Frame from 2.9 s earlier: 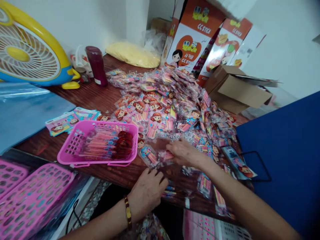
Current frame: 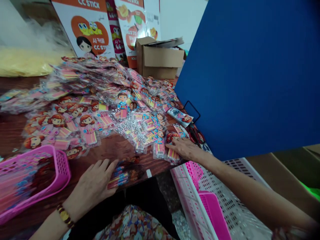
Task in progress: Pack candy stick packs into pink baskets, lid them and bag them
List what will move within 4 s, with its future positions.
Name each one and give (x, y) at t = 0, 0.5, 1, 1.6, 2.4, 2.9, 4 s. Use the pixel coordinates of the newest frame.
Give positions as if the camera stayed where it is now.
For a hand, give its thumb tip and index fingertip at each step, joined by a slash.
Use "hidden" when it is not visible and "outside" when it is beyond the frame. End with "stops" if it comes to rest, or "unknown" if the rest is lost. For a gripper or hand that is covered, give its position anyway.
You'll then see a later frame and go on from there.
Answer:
candy stick pack with red-haired girl: (173, 148) (179, 149) (183, 135) (186, 133) hidden hidden hidden
stack of blue candy stick packs: (122, 176) (123, 175) (122, 176) (124, 176) (124, 175) (123, 172) (116, 173)
left hand: (111, 180)/(118, 162) (110, 180)/(117, 161) (110, 180)/(117, 162) (109, 181)/(118, 162) (110, 183)/(119, 161) (113, 185)/(117, 159) (116, 184)/(109, 167)
right hand: (177, 149)/(168, 146) (176, 152)/(177, 153) (178, 132)/(180, 129) (180, 129)/(185, 120) (158, 127)/(152, 120) (158, 126)/(158, 123) (117, 179)/(106, 159)

